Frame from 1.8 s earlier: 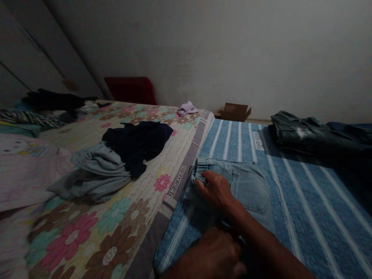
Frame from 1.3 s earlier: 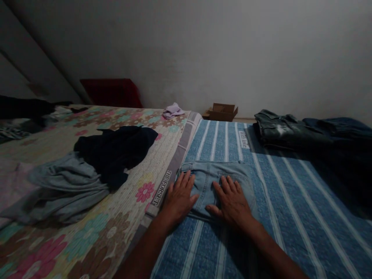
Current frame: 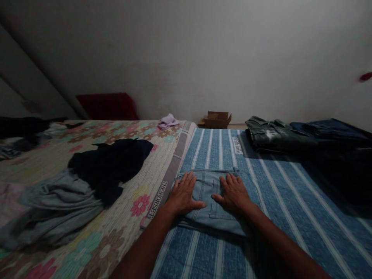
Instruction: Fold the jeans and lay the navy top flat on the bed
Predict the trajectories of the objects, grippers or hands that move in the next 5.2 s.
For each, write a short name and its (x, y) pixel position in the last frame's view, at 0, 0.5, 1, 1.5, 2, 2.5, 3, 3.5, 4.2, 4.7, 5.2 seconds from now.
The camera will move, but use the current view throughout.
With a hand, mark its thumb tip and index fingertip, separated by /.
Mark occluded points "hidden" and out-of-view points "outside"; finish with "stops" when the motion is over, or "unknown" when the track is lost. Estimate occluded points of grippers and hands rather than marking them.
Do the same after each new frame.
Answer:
left hand: (203, 205)/(195, 177) (195, 209)/(193, 186) unknown
right hand: (213, 195)/(221, 177) (207, 226)/(210, 200) (208, 237)/(209, 205) (208, 233)/(208, 202) stops

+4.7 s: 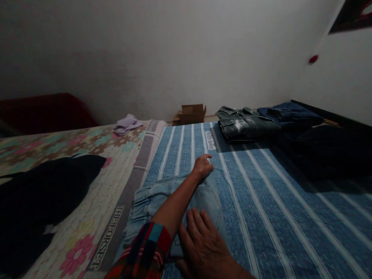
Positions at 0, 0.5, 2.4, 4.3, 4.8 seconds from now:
light blue jeans: (188, 208) (188, 208) (185, 213) (292, 157) (331, 137)
left hand: (212, 168)/(213, 158) (214, 163)/(214, 157) (139, 233)/(134, 230) (273, 164)/(252, 151) unknown
right hand: (176, 267)/(178, 225) (177, 268)/(178, 227) (206, 220)/(207, 216) (347, 163)/(337, 157) outside

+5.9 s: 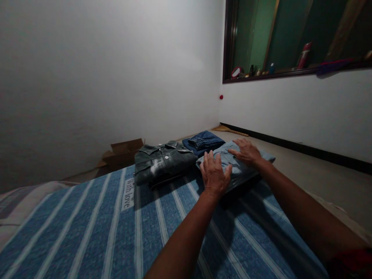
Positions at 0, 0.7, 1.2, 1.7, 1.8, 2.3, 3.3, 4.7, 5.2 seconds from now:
left hand: (229, 166)/(220, 155) (235, 175)/(221, 162) (230, 206)/(215, 183) outside outside outside outside unknown
right hand: (231, 149)/(234, 142) (225, 158)/(230, 151) (210, 175)/(211, 172) outside outside outside outside outside unknown

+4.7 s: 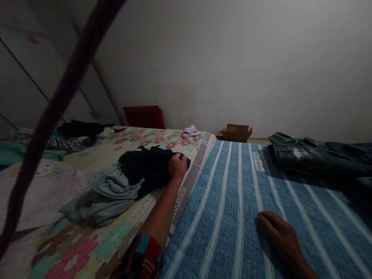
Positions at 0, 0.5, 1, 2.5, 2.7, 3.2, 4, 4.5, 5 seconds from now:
navy zip-neck top: (151, 166) (198, 183) (216, 205) (247, 235) (244, 236) (247, 232) (238, 227) (243, 223) (261, 202)
left hand: (184, 157)/(184, 158) (281, 225)/(273, 232) outside/(301, 277) (274, 276)/(278, 257) (245, 224)/(247, 214) (245, 225)/(243, 216) (225, 176)/(228, 174) (243, 167)/(241, 167) (252, 130)/(251, 128)

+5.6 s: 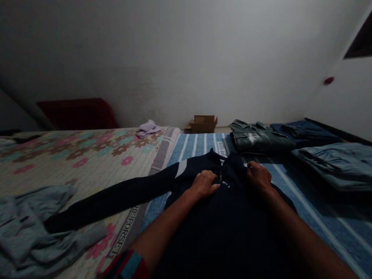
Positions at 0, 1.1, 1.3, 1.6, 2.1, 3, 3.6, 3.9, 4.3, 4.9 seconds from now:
left hand: (218, 186)/(218, 180) (220, 192)/(221, 192) (220, 193)/(221, 192) (220, 194)/(220, 194) (220, 192)/(222, 194) (221, 187)/(221, 189) (220, 188)/(220, 190) (220, 189)/(220, 191) (221, 191)/(219, 192) (225, 187)/(220, 191)
right hand: (250, 168)/(247, 167) (226, 183)/(225, 185) (227, 184)/(225, 187) (226, 184)/(224, 186) (228, 184)/(227, 186) (227, 183)/(228, 186) (227, 185)/(226, 187) (227, 184)/(227, 185) (228, 178)/(227, 178) (229, 175)/(231, 178)

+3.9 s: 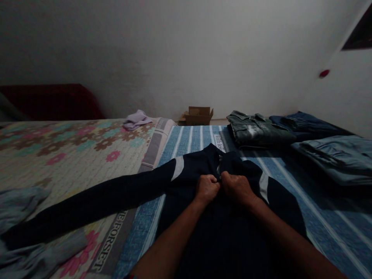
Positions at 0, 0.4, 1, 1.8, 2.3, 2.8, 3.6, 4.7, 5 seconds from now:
navy zip-neck top: (221, 215) (221, 215) (221, 215) (222, 217) (221, 215) (220, 213) (220, 214) (219, 208) (220, 206)
left hand: (218, 186)/(218, 188) (219, 188)/(217, 189) (223, 184)/(218, 189) (221, 187)/(216, 188) (221, 185)/(217, 188) (221, 183)/(216, 187) (217, 184)/(215, 187) (216, 179)/(214, 182) (213, 180)/(214, 181)
right hand: (226, 180)/(225, 181) (226, 174)/(226, 174) (228, 171)/(229, 174) (228, 175)/(227, 177) (228, 174)/(230, 176) (228, 177)/(228, 179) (226, 178)/(226, 179) (243, 164)/(248, 165) (252, 161)/(252, 163)

